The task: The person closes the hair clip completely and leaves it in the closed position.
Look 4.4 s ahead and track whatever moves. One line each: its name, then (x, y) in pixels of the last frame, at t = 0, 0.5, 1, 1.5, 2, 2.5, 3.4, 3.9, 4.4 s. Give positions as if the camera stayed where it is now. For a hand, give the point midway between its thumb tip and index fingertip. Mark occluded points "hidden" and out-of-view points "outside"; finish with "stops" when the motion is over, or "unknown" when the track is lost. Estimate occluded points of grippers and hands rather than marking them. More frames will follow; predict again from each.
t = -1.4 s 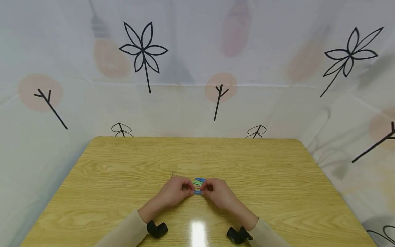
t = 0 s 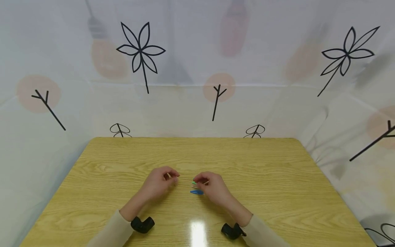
purple snap hair clip: (174, 179) (174, 179) (174, 180) (175, 182) (177, 181) (181, 182) (182, 181) (185, 180) (186, 182)
left hand: (183, 179) (177, 181) (176, 185) (174, 185) (177, 184) (182, 184) (184, 185) (187, 179) (187, 183)
right hand: (201, 183) (190, 179) (183, 177) (183, 180) (184, 179) (188, 181) (191, 181) (194, 180) (194, 182)

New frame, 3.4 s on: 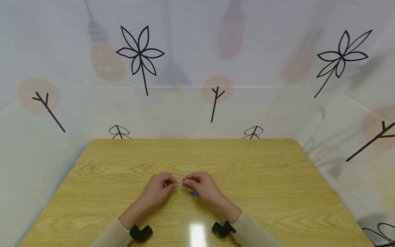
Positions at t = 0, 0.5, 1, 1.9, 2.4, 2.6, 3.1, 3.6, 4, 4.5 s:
purple snap hair clip: (181, 182) (183, 181) (184, 183) (187, 186) (188, 187) (188, 188) (190, 194) (191, 200) (193, 199) (194, 198)
left hand: (182, 186) (186, 180) (186, 183) (189, 188) (190, 189) (190, 190) (191, 197) (193, 201) stops
right hand: (189, 182) (193, 181) (193, 183) (196, 189) (196, 188) (196, 189) (197, 195) (199, 201) (202, 199) (203, 199)

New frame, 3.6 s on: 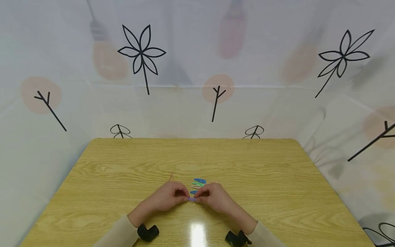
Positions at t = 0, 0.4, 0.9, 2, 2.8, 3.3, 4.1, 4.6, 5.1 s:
peach snap hair clip: (170, 177) (170, 177) (170, 177) (170, 177) (170, 177) (172, 176) (173, 178) (175, 175) (179, 176)
left hand: (194, 200) (195, 199) (196, 198) (177, 179) (174, 181) (173, 179) (174, 179) (177, 177) (180, 177)
right hand: (200, 201) (203, 199) (204, 198) (195, 181) (181, 176) (181, 176) (181, 177) (182, 175) (186, 177)

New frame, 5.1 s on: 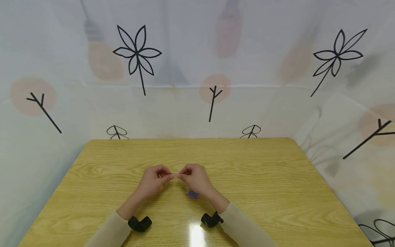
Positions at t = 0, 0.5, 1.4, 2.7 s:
peach snap hair clip: (175, 176) (179, 178) (184, 178) (192, 201)
left hand: (177, 177) (181, 179) (186, 180) (194, 203)
right hand: (183, 177) (187, 180) (192, 180) (201, 204)

